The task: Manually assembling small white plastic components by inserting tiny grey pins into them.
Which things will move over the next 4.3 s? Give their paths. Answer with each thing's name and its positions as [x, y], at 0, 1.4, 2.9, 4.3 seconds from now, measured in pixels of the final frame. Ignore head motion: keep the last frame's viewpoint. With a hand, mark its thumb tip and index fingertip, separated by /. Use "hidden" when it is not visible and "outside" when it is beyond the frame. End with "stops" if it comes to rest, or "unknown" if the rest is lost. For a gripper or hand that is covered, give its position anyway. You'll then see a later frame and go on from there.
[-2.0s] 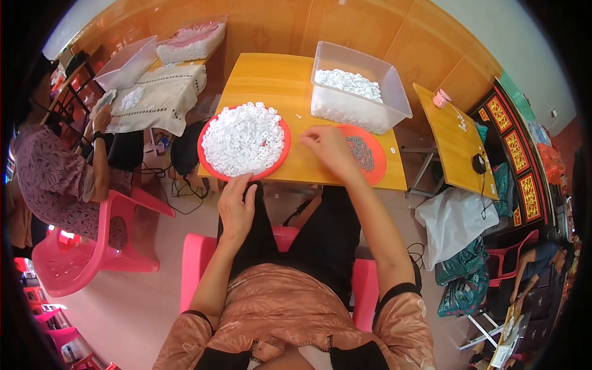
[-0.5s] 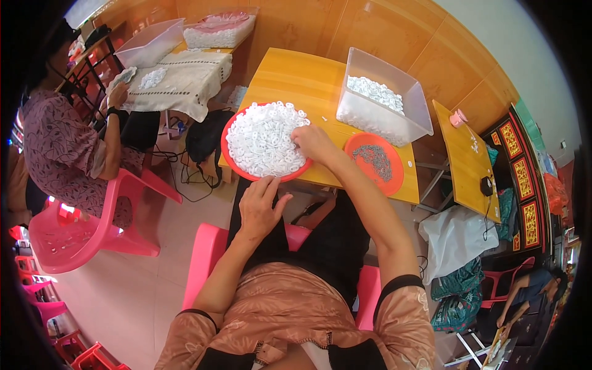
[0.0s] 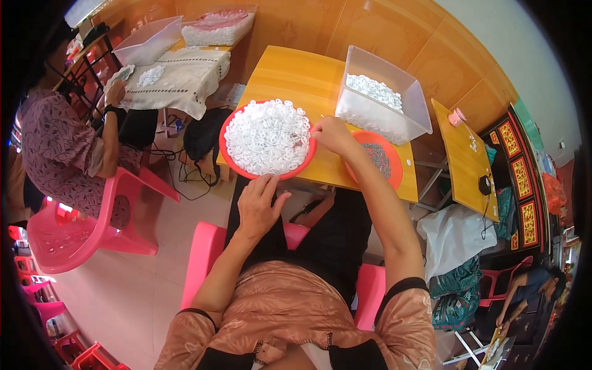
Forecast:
right hand: [318, 134]/[317, 135] [303, 137]/[304, 137] [322, 132]/[326, 133] [313, 138]/[316, 139]

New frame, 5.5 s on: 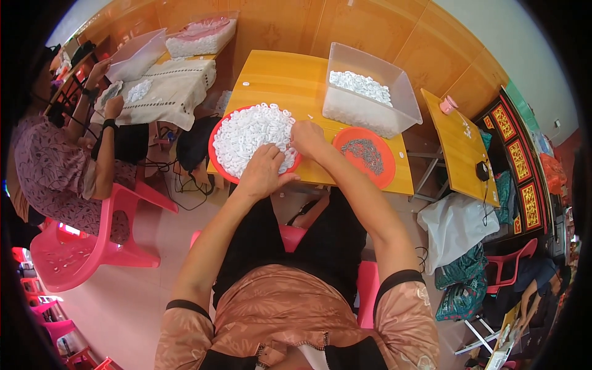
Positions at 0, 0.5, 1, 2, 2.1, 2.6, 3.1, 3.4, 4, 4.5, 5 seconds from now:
small white plastic base piece: hidden hidden hidden hidden hidden hidden [287, 146] [285, 150] [303, 159] [286, 183] [290, 189]
left hand: [297, 178]/[285, 158] [296, 178]/[287, 154] [297, 176]/[287, 152] [297, 177]/[288, 157] [297, 177]/[288, 158] [298, 177]/[288, 156] [294, 161]/[287, 148] [288, 154]/[290, 149] [285, 156]/[281, 145] [281, 181]/[284, 177] [287, 184]/[292, 183]
right hand: [295, 142]/[299, 136] [314, 142]/[319, 140] [294, 148]/[297, 144] [320, 145]/[326, 142] [317, 146]/[323, 143] [290, 152]/[294, 144] [293, 145]/[295, 144] [294, 150]/[292, 149] [310, 157]/[304, 154] [298, 175]/[294, 168] [367, 161]/[370, 163]

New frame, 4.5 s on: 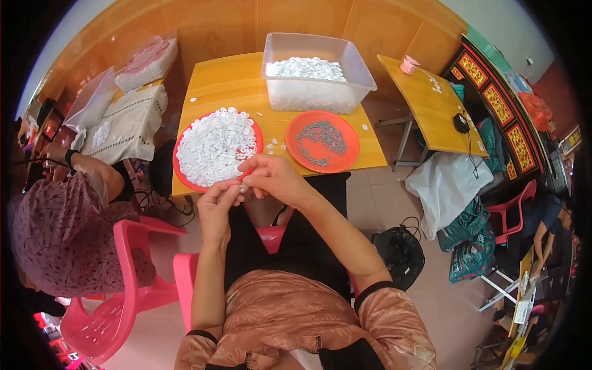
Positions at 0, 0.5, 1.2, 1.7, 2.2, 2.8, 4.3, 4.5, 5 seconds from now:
small white plastic base piece: [243, 188] [251, 192] [258, 206] [239, 197] [240, 205] [240, 202] [242, 198] [243, 202] [243, 205]
tiny grey pin: hidden hidden hidden [247, 191] [242, 204] [241, 200] [243, 198] [244, 202] [243, 204]
left hand: [239, 187]/[241, 182] [246, 188]/[251, 186] [257, 202]/[261, 196] [239, 200]/[241, 190] [237, 205]/[240, 196] [238, 203]/[239, 195] [241, 200]/[241, 189] [243, 203]/[242, 194] [244, 207]/[243, 199]
right hand: [252, 176]/[248, 171] [331, 143]/[335, 144] [325, 140]/[329, 142] [259, 190]/[254, 184] [251, 203]/[243, 195] [251, 200]/[245, 191] [253, 197]/[254, 191] [255, 198]/[255, 194] [253, 204]/[254, 202]

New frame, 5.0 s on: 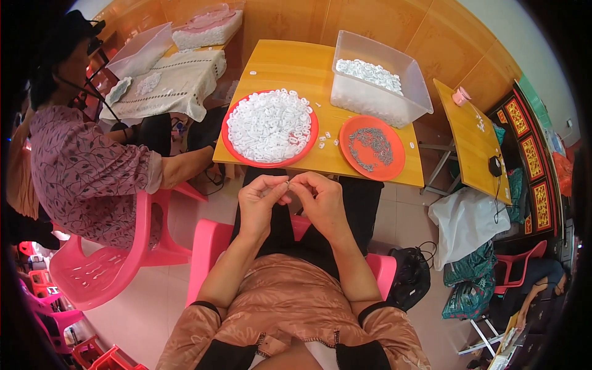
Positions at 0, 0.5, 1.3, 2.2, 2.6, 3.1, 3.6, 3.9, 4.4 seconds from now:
small white plastic base piece: [287, 184] [298, 191] [291, 184] [248, 168] stops
tiny grey pin: [288, 183] [300, 190] [293, 183] hidden hidden hidden hidden hidden hidden
left hand: [287, 186]/[287, 178] [296, 191]/[297, 185] [288, 184]/[290, 179] [243, 165]/[245, 165] [244, 165]/[246, 165] [244, 167]/[246, 164] [249, 169]/[248, 162] stops
right hand: [298, 185]/[299, 184] [303, 153]/[306, 148] [311, 134]/[313, 135] [420, 150]/[421, 160] [418, 150]/[421, 165] stops

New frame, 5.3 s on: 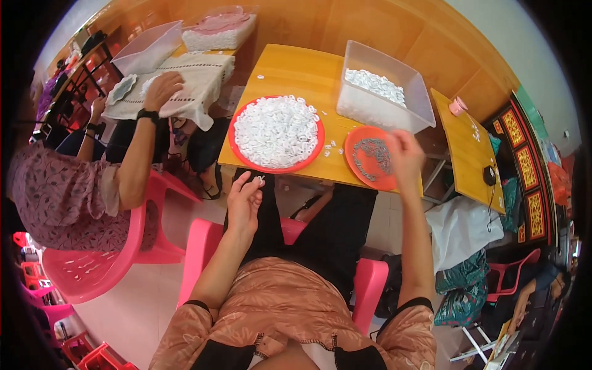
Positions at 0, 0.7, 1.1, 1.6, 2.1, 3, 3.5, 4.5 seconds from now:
small white plastic base piece: [261, 180] [277, 184] [273, 181] [275, 183] [274, 189] [274, 192] [278, 193] [276, 188]
round white plastic cap: hidden hidden [299, 131] [284, 191] [285, 189] [284, 191] [285, 190] [284, 181]
left hand: [261, 179]/[256, 172] [275, 183]/[273, 174] [272, 183]/[272, 173] [272, 186]/[275, 175] [272, 192]/[274, 181] [270, 193]/[272, 184] [273, 193]/[275, 186] [277, 192]/[274, 183]
right hand: [398, 141]/[399, 139] [298, 135]/[301, 132] [301, 135]/[301, 130] [294, 188]/[288, 178] [293, 189]/[288, 177] [293, 191]/[286, 180] [295, 187]/[295, 180] [294, 186]/[292, 173]

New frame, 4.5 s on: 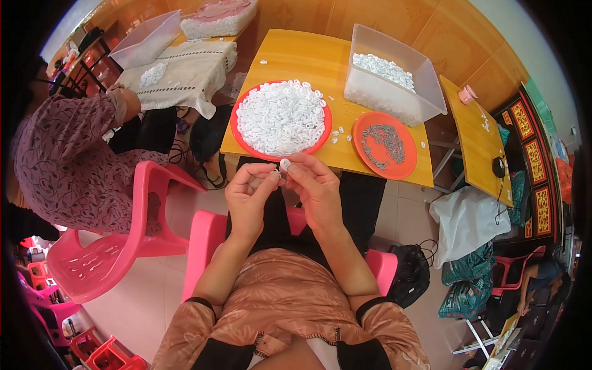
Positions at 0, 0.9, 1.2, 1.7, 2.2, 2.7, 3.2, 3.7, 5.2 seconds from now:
round white plastic cap: [285, 165] [285, 164] [280, 167] [281, 170] [278, 176] [280, 180] [288, 173] [287, 175] [276, 177]
left hand: [277, 176]/[274, 166] [275, 175]/[272, 166] [276, 178]/[270, 168] [278, 178]/[272, 169] [279, 181]/[272, 172] [280, 185]/[270, 176] [285, 182]/[281, 165] [283, 179]/[273, 155] [275, 182]/[291, 171]
right hand: [296, 169]/[293, 156] [295, 170]/[294, 153] [291, 173]/[294, 155] [292, 178]/[301, 160] [289, 182]/[304, 167] [292, 185]/[308, 171] [300, 179]/[317, 166] [296, 181]/[292, 163] [288, 183]/[305, 172]

